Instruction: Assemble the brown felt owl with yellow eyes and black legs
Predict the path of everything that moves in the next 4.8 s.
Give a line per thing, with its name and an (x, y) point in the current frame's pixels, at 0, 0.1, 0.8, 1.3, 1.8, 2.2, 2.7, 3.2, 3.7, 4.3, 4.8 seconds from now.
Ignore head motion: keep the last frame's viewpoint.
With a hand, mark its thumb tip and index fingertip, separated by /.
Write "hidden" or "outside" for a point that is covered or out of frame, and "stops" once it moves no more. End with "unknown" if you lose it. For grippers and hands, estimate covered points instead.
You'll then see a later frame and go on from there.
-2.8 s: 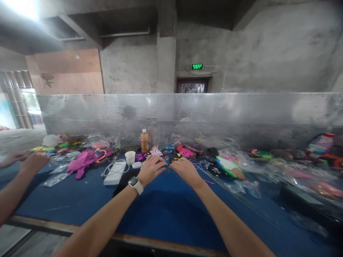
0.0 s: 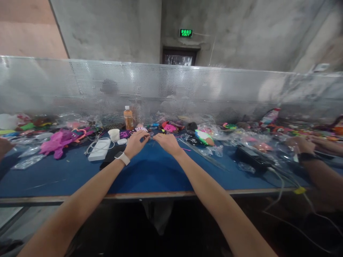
thin silver wire: (151, 136) (151, 136) (152, 137) (152, 137) (152, 138) (153, 138) (153, 139) (153, 137) (154, 135) (157, 132) (153, 138)
left hand: (150, 137)/(150, 136) (149, 138)/(151, 136) (151, 139)/(151, 134) (150, 138)/(151, 136) (152, 140)/(151, 139) (153, 140)/(151, 140) (155, 141)/(154, 136) (155, 141)/(155, 136) (152, 137)/(153, 138) (152, 140)/(152, 142) (155, 143)/(154, 139)
right hand: (154, 144)/(153, 139) (154, 144)/(153, 138) (153, 144)/(152, 139) (153, 142)/(153, 138) (154, 141)/(154, 137) (154, 143)/(154, 138) (154, 144)/(154, 140) (153, 139)/(154, 139) (154, 136)/(150, 135) (154, 135)/(157, 136) (152, 139)/(152, 137)

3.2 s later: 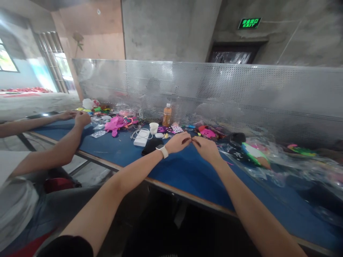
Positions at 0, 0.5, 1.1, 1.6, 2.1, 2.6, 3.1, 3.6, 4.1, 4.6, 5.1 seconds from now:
thin silver wire: (191, 139) (194, 138) (198, 136) (192, 141) (192, 139) (199, 135) (198, 135) (193, 142) (193, 142) (198, 136) (193, 141)
right hand: (191, 142)/(192, 141) (194, 138)/(189, 137) (194, 137)/(196, 139) (192, 142)/(191, 139) (191, 141)/(191, 139) (193, 139)/(194, 137) (194, 140)/(194, 140) (194, 141)/(195, 141) (193, 142)/(204, 143) (192, 143)/(202, 143) (194, 139)/(194, 138)

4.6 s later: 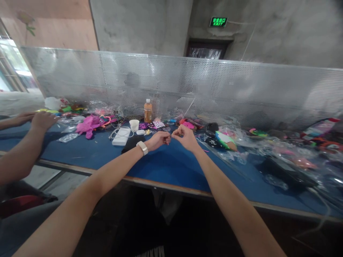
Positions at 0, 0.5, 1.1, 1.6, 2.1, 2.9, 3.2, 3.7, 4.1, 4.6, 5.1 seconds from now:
thin silver wire: (177, 128) (173, 134) (172, 133) (171, 134) (170, 136) (176, 143) (179, 146) (179, 148) (179, 146) (178, 145) (179, 155)
left hand: (174, 139)/(175, 137) (171, 136)/(170, 135) (171, 135)/(171, 130) (172, 139)/(173, 137) unknown
right hand: (171, 136)/(180, 135) (173, 132)/(174, 130) (172, 134)/(172, 132) (172, 134)/(172, 134) (171, 135)/(171, 133) (174, 136)/(173, 138) (177, 145)/(173, 146) (179, 151)/(174, 149) (183, 149)/(176, 145) (183, 145)/(177, 146) (177, 156)/(174, 155)

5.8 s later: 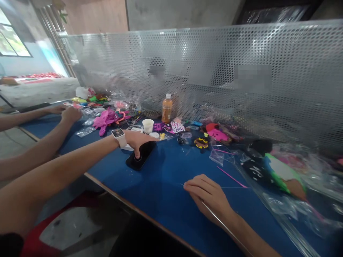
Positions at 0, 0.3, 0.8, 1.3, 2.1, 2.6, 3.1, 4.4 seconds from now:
thin silver wire: (191, 189) (192, 187) (193, 187) (193, 190) (200, 180) (201, 181) (199, 181) (199, 178)
left hand: (140, 159)/(159, 141) (140, 159)/(159, 142) (137, 150)/(136, 136) (137, 154)/(137, 138) (177, 170)/(180, 165) (188, 180)/(191, 180) (190, 180)/(190, 181) (187, 178)/(187, 177)
right hand: (190, 188)/(184, 190) (192, 187)/(186, 187) (193, 188)/(187, 189) (193, 190)/(186, 192) (198, 179)/(195, 179) (200, 180)/(198, 180) (199, 182)/(196, 179) (200, 181)/(199, 179)

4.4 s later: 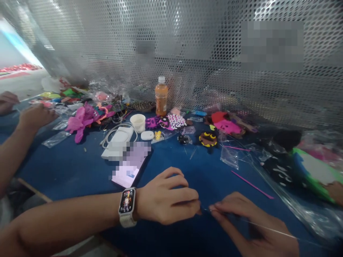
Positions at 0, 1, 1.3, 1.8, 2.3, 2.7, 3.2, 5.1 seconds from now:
thin silver wire: (215, 210) (211, 211) (206, 209) (207, 211) (206, 216) (205, 214) (205, 214) (210, 200)
left hand: (198, 209)/(196, 207) (159, 201)/(162, 190) (128, 189)/(126, 172) (134, 178)/(132, 158) (138, 168)/(136, 150) (138, 168)/(136, 151) (137, 169)/(134, 156) outside
right hand: (217, 211)/(216, 210) (210, 210)/(205, 208) (204, 209)/(198, 205) (205, 212)/(198, 208) (205, 214)/(197, 211) (204, 213)/(197, 210) (203, 214)/(197, 211) (206, 199)/(202, 191)

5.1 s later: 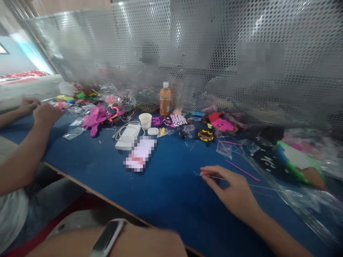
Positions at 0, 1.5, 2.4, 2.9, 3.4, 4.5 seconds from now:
thin silver wire: (208, 176) (212, 168) (199, 152) (204, 154) (205, 154) (205, 159)
left hand: (196, 256)/(178, 244) (197, 159)/(202, 159) (201, 153)/(196, 153) (202, 155)/(201, 158) (198, 158)/(201, 159) (207, 159)/(204, 168)
right hand: (205, 175)/(201, 171) (204, 160)/(207, 153) (206, 156)/(208, 153) (208, 152)/(205, 154) (207, 153)/(207, 151) (207, 155)/(209, 152)

